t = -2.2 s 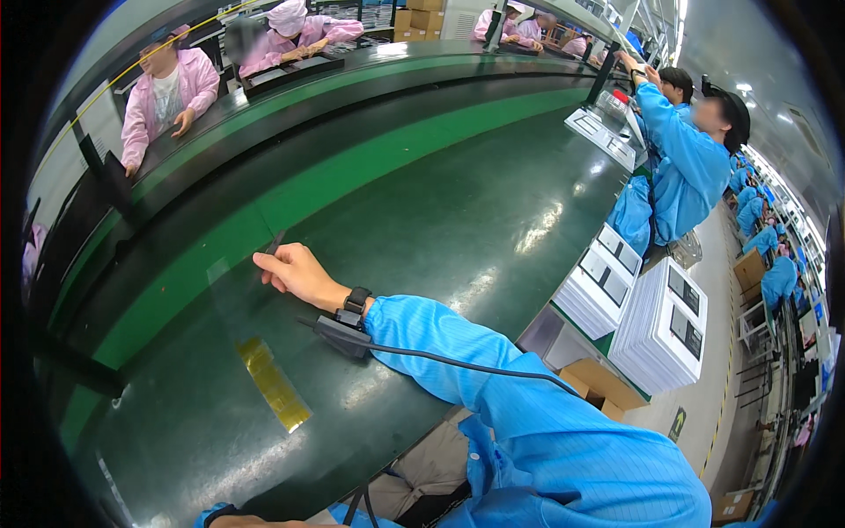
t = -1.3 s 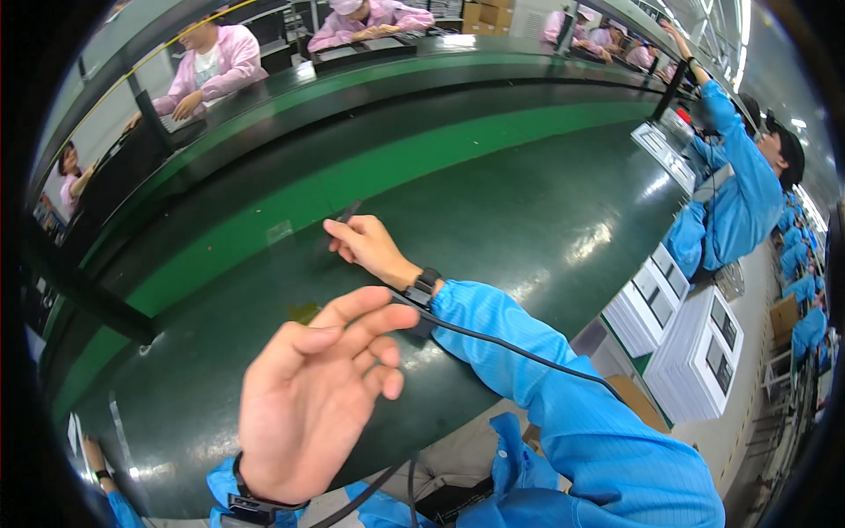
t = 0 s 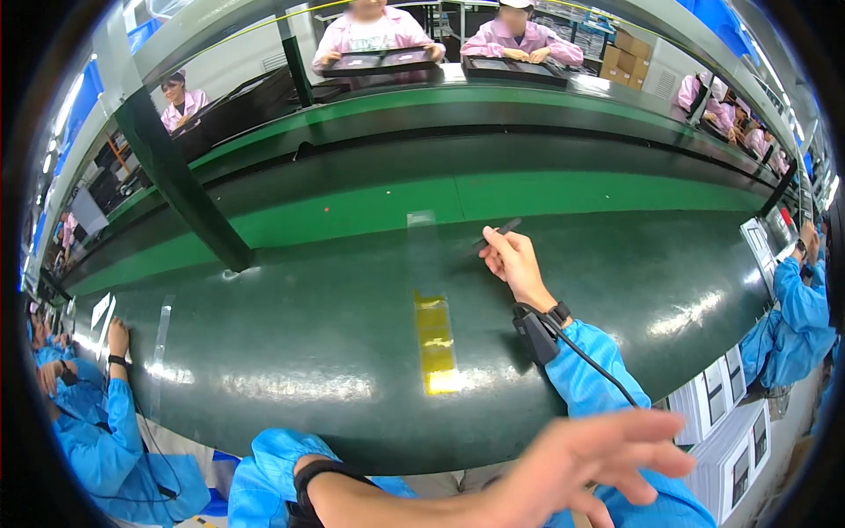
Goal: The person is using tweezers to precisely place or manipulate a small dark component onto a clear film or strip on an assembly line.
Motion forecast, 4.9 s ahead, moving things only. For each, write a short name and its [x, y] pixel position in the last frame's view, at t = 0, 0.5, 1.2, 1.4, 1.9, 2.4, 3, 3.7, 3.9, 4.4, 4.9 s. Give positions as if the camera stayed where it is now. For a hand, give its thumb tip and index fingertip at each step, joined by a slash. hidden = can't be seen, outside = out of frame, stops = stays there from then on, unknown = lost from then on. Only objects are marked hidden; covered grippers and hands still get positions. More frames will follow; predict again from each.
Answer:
black tweezers: [496, 234] [487, 238] [510, 243] [506, 245] [520, 242] [513, 237] [513, 239] [506, 237] [505, 240] [485, 232] [515, 253]
right hand: [487, 226]/[485, 254] [478, 230]/[476, 259] [516, 235]/[498, 227] [510, 239]/[492, 236] [521, 233]/[511, 259] [520, 229]/[513, 257] [514, 230]/[506, 256] [507, 229]/[499, 260] [508, 230]/[498, 262] [485, 225]/[479, 249] [505, 234]/[506, 252]

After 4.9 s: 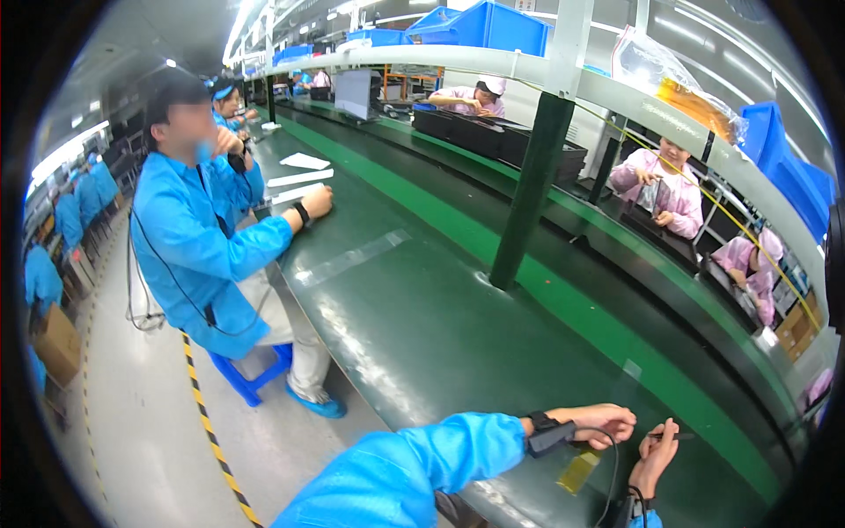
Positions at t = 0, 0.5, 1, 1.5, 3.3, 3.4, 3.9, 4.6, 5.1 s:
black tweezers: [668, 436] [643, 429] [632, 420] [622, 412] [618, 422] [612, 422] [619, 411] [624, 403] [644, 413]
left hand: [634, 417]/[614, 430] [641, 429]/[648, 426] [630, 418]/[630, 415] [613, 409]/[607, 417] [623, 410]/[620, 417] [618, 408]/[614, 412] [619, 413]/[617, 407] [618, 403]/[620, 399] [627, 422]/[624, 433]
right hand: [673, 420]/[664, 431] [627, 434]/[623, 444] [644, 418]/[635, 413] [629, 416]/[625, 416] [633, 412]/[617, 435] [625, 413]/[614, 431] [629, 414]/[621, 421] [639, 413]/[635, 408] [636, 422]/[633, 414]

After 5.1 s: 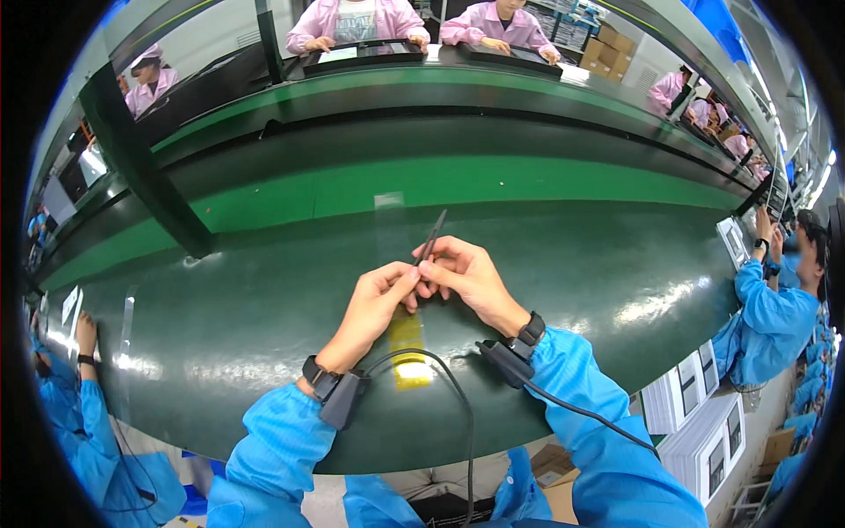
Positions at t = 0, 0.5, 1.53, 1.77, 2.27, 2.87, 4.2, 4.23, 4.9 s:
black tweezers: [428, 246] [458, 237] [452, 236] [459, 235] [458, 233] [453, 233] [444, 247] stops
clear film strip with yellow tape: [401, 293] [399, 288] [398, 248] [386, 237] [374, 194] [360, 186] [354, 188] [355, 189] hidden
left hand: [415, 271]/[426, 281] [395, 268]/[397, 266] [386, 286]/[395, 260] [383, 282]/[386, 247] [388, 226]/[381, 200] [370, 207]/[364, 190] [384, 213]/[371, 193] [384, 213]/[371, 193] unknown
right hand: [423, 265]/[416, 256] [453, 232]/[452, 247] [452, 233]/[452, 248] [460, 231]/[459, 245] [457, 231]/[456, 244] [451, 234]/[453, 248] [447, 238]/[449, 259] stops

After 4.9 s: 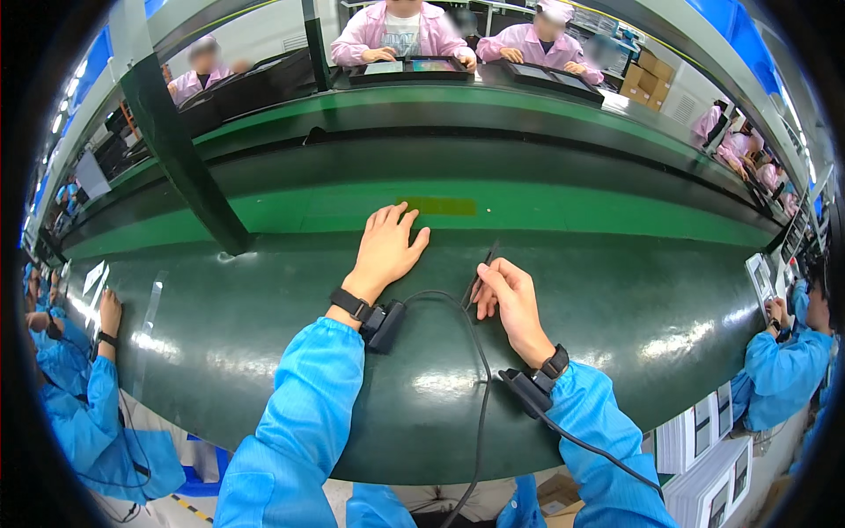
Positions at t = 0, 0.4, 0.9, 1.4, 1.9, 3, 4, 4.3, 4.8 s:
black tweezers: [481, 273] [481, 274] [482, 273] [478, 282] [502, 282] [506, 279] [512, 274] [510, 274] [503, 276]
clear film strip with yellow tape: hidden hidden [399, 205] [372, 208] [372, 216] [379, 212] [376, 208] [370, 208] [364, 199]
right hand: [482, 266]/[484, 286] [482, 266]/[484, 286] [482, 265]/[484, 286] [481, 265]/[484, 286] [510, 257]/[508, 274] [511, 258]/[507, 272] [514, 258]/[514, 275] [511, 261]/[509, 273] [507, 261]/[509, 280]

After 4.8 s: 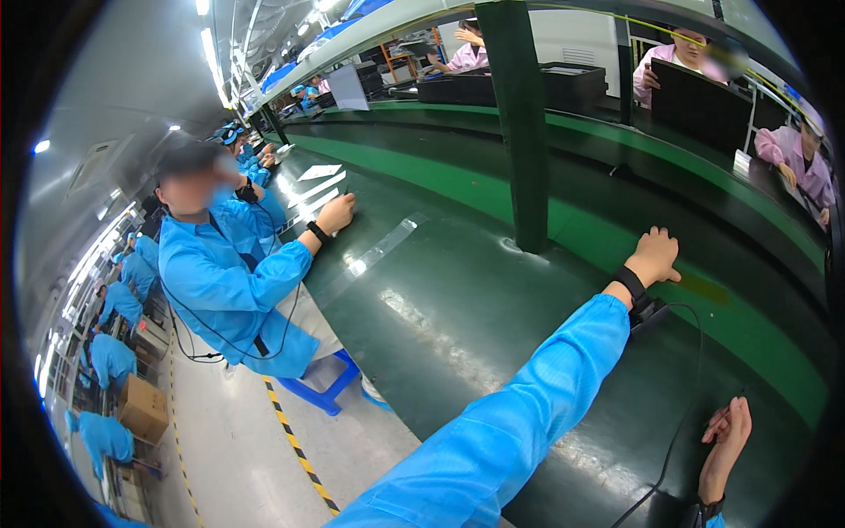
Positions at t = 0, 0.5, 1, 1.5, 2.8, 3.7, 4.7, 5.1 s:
black tweezers: [730, 408] [729, 395] [733, 307] [738, 301] [712, 263] [710, 408] [698, 408] [699, 400]
clear film strip with yellow tape: [675, 271] [683, 274] [674, 278] [674, 278] [672, 250] [646, 432] stops
left hand: [674, 283]/[667, 255] [655, 287]/[650, 263] [649, 290]/[641, 264] [656, 294]/[652, 271] [657, 261]/[658, 245] [653, 401]/[666, 409] [669, 409]/[663, 399] [671, 410]/[669, 398]
right hand: [741, 397]/[731, 415] [724, 392]/[723, 407] [724, 304]/[729, 319] [721, 308]/[737, 310] [692, 268]/[706, 277] [733, 379]/[713, 402] [682, 406]/[689, 401] [686, 401]/[695, 392]

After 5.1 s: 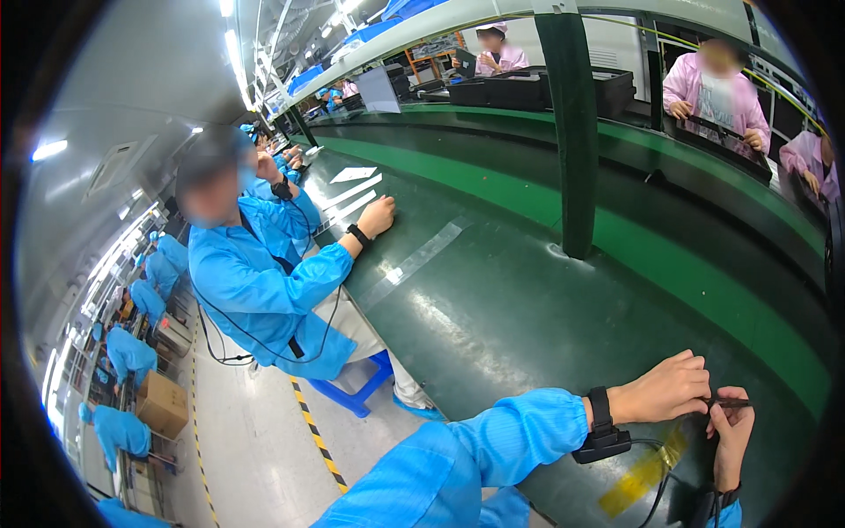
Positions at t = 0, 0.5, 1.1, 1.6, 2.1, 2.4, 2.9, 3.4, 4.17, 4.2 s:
black tweezers: [726, 403] [727, 397] [719, 409] [721, 387] [721, 383] stops
left hand: [701, 412]/[700, 401] [703, 402]/[699, 395] [696, 417]/[704, 399] [682, 393]/[682, 388] stops
right hand: [715, 404]/[722, 395] [720, 399]/[722, 394] [739, 390]/[727, 403] [713, 389]/[710, 388] [708, 388]/[707, 388] [706, 388]/[707, 382] [714, 388]/[721, 369] [716, 386]/[727, 364] [714, 385]/[735, 360] [715, 385]/[735, 360]

